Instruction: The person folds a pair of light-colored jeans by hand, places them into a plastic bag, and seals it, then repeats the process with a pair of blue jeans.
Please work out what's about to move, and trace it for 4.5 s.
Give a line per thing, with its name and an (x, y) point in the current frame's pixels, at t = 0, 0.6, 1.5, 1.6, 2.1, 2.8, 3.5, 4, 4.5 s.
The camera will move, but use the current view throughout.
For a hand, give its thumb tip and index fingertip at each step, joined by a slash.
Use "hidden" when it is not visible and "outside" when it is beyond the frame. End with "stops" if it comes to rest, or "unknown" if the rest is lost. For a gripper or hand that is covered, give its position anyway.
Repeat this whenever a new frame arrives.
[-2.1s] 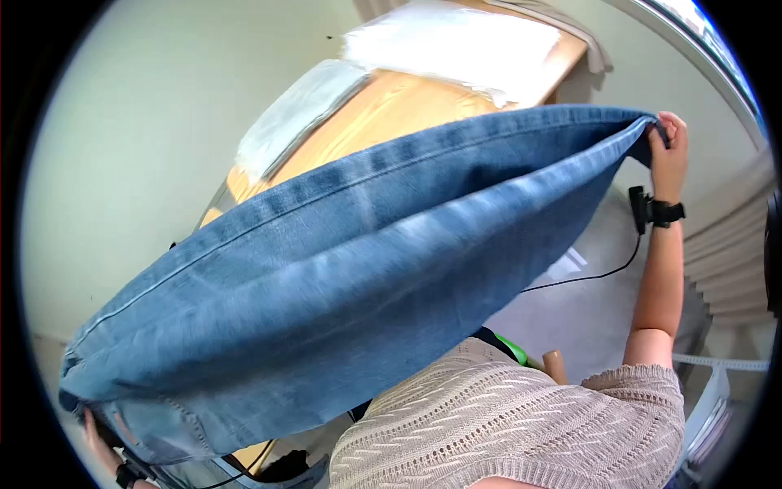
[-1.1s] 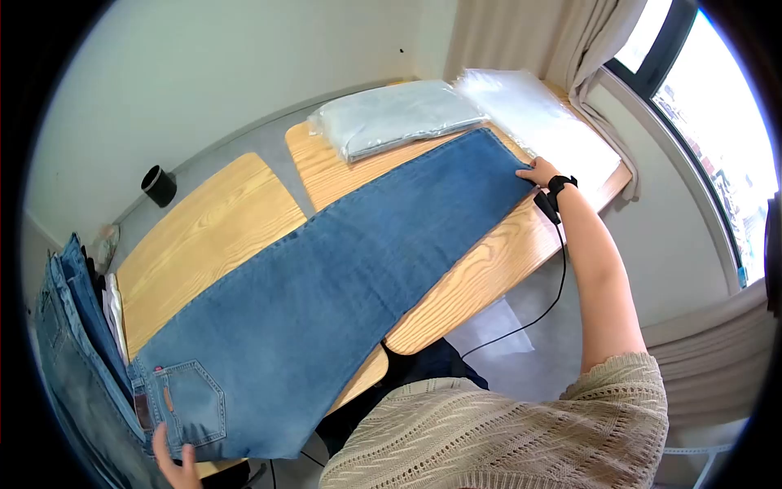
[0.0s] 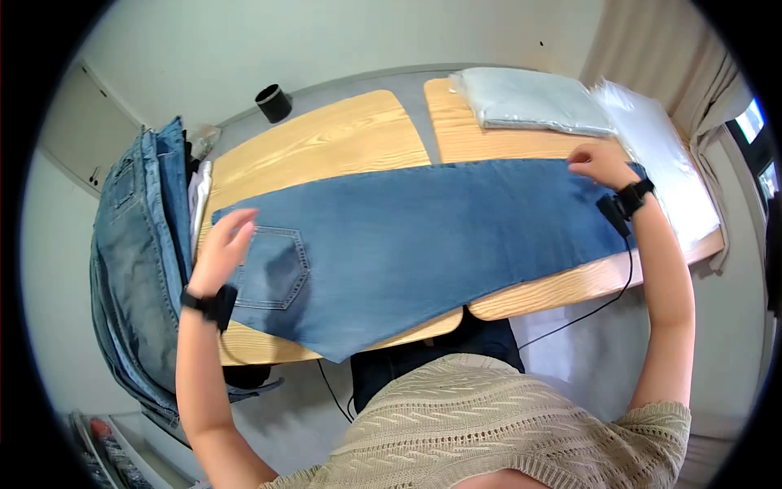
blue jeans: (409, 244) (412, 235) (440, 224) (448, 222) (471, 212) (462, 218) (375, 242) (371, 239) (367, 249)
left hand: (252, 225)/(256, 213) (302, 199)/(299, 187) (295, 191)/(292, 185) (294, 191)/(291, 186) (291, 193)/(289, 187) (292, 188)/(288, 184) (284, 332)/(271, 301) (203, 283)/(214, 287) (191, 302)/(177, 299)
right hand: (573, 167)/(572, 159) (535, 176)/(535, 163) (551, 162)/(551, 145) (570, 159)/(568, 141) (625, 166)/(623, 155) (635, 227)/(634, 208) (378, 348)/(348, 313) (355, 354)/(328, 321) (356, 355)/(330, 324)

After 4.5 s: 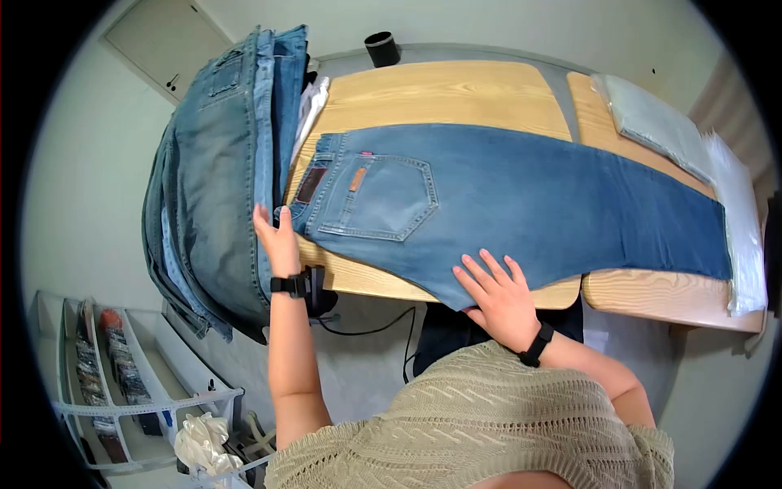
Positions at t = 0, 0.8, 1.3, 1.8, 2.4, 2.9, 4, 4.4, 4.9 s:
blue jeans: (501, 205) (515, 224) (502, 221) (500, 230) (501, 229) (511, 213) (492, 205) (537, 205) (586, 217)
left hand: (285, 206)/(266, 200) (412, 296)/(439, 277) (342, 274)/(355, 252) (325, 268)/(353, 231) (339, 279)/(355, 264) (359, 227)/(347, 235) (331, 228)/(313, 222) (470, 252)/(477, 212) (486, 247)/(490, 224)
right hand: (468, 307)/(459, 266) (547, 295)/(537, 260) (600, 280)/(587, 256) (607, 282)/(593, 266) (605, 283)/(597, 271) (597, 257)/(604, 253) (471, 236)/(460, 212) (475, 237)/(464, 210) (716, 267)/(720, 266)

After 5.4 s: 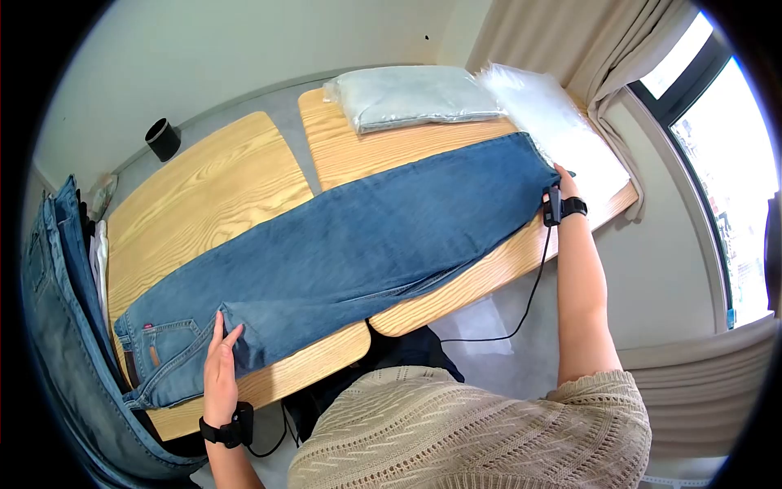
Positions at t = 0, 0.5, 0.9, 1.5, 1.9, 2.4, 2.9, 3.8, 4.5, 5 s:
blue jeans: (342, 251) (342, 251) (306, 273) (257, 298) (262, 290) (263, 293) (246, 304) (237, 305) (308, 266) (315, 250)
left hand: (221, 340)/(240, 327) (227, 338)/(238, 324) (225, 340)/(236, 323) (216, 343)/(232, 321) (271, 364)/(252, 321) (275, 361)/(263, 325) (147, 424)/(140, 419) (74, 317)/(68, 297) (330, 376)/(335, 368) (318, 365)/(293, 328)
right hand: (553, 160)/(547, 173) (560, 172)/(554, 174) (552, 105)/(532, 104) (299, 332)/(265, 307) (312, 361)/(274, 319) (392, 278)/(381, 253) (266, 371)/(239, 344) (251, 352)/(242, 323) (387, 237)/(388, 243) (411, 169)/(397, 150)

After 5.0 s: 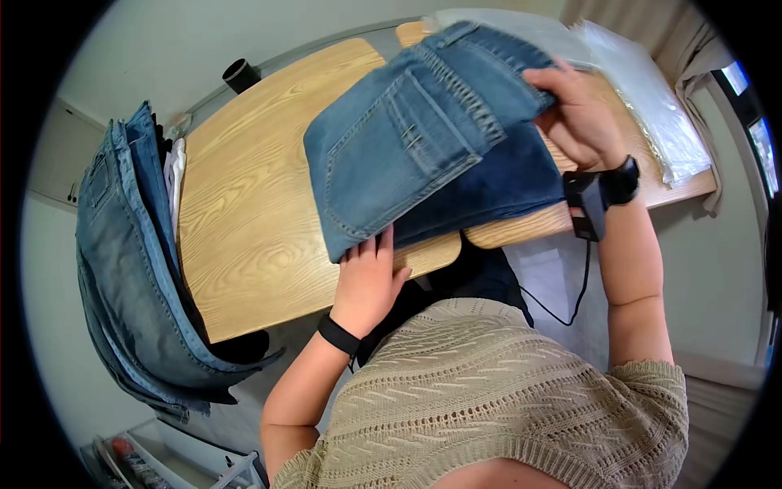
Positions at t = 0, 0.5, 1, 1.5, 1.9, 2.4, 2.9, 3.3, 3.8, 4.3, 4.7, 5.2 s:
blue jeans: (422, 147) (439, 171) (435, 166) (436, 158) (436, 158) (436, 158) (436, 158) (436, 158) (436, 158) (436, 158) (437, 162) (481, 159)
clear plastic bag: hidden hidden hidden (670, 85) (670, 85) (662, 87) (663, 87) (655, 70) (421, 145) (373, 195) (318, 188) (298, 188)
left hand: (404, 266)/(386, 223) (407, 270)/(394, 235) (324, 209)/(305, 184) (355, 216)/(337, 186) (354, 222)/(335, 190) (354, 219)/(336, 186) (356, 218)/(337, 185) (357, 218)/(340, 184) (254, 202)/(277, 179) (275, 191)/(270, 143) (204, 206)/(188, 177) (206, 225)/(193, 202)
right hand: (530, 68)/(517, 53) (556, 158)/(554, 149) (507, 218)/(490, 171) (578, 145)/(584, 93) (653, 121)/(657, 111) (656, 128)/(655, 131) (662, 114)/(662, 116) (591, 43)/(583, 50) (311, 225)/(319, 230) (450, 113)/(440, 108) (533, 144)/(532, 144) (578, 154)/(566, 145)

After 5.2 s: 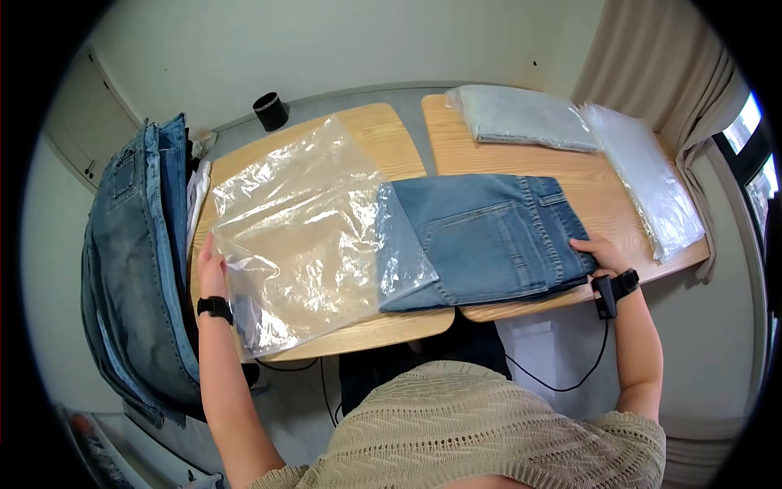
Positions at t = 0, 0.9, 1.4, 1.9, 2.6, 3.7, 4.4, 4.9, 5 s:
blue jeans: (483, 238) (544, 237) (538, 234) (343, 268) (345, 278) (387, 246) (400, 234) (466, 205) (456, 214)
clear plastic bag: (312, 238) (331, 223) (331, 223) (331, 223) (331, 223) (331, 223) (331, 223) (321, 238) (318, 237)
left hand: (222, 254)/(212, 229) (452, 256)/(448, 231) (484, 236)/(478, 221) (264, 338)/(259, 320) (282, 318)/(254, 292) (419, 296)/(439, 261) (306, 329)/(299, 314) (291, 341)/(297, 330) (288, 338)/(299, 320)
right hand: (572, 238)/(561, 228) (623, 255)/(614, 255) (620, 258)/(607, 247) (440, 238)/(429, 216) (434, 268)/(425, 216) (449, 229)/(434, 236) (442, 248)/(440, 220) (544, 231)/(540, 193) (533, 243)/(532, 202)

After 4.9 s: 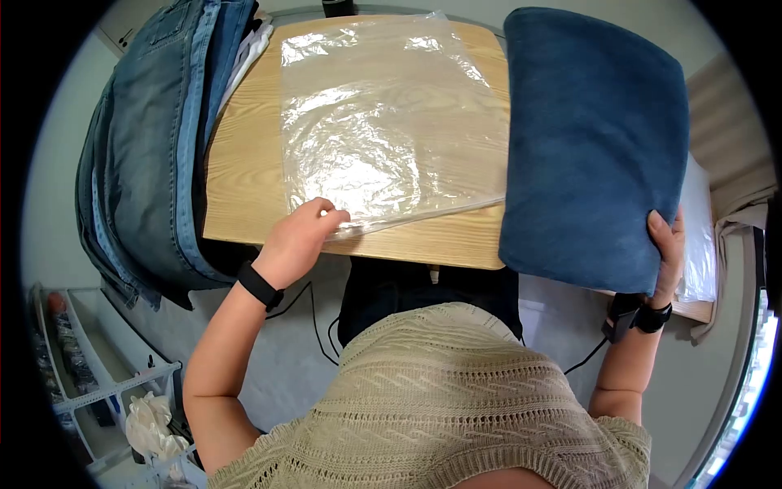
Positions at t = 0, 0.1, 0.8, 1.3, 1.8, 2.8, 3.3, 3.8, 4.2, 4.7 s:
blue jeans: (593, 153) (582, 156) (488, 211) (497, 180) (426, 88) (413, 154) (378, 136) (341, 73) (337, 55) (335, 53)
clear plastic bag: (389, 128) (385, 126) (386, 83) (391, 90) (410, 117) (400, 143) (386, 144) (364, 126) (359, 114) (360, 137)
left hand: (326, 229)/(339, 217) (324, 224)/(348, 205) (313, 154)/(370, 70) (380, 155)/(437, 86) (402, 208)/(490, 149) (332, 272)/(347, 231) (326, 283)/(343, 249) (326, 287)/(344, 257) (329, 287)/(348, 259) (288, 298)/(260, 246)
right hand: (651, 213)/(650, 179) (643, 218)/(643, 182) (534, 239)/(538, 212) (514, 192)/(516, 162) (461, 112)/(463, 83) (430, 229)/(416, 188) (407, 180)/(387, 148) (358, 115)/(343, 92) (360, 96)/(337, 69) (473, 196)/(463, 190)

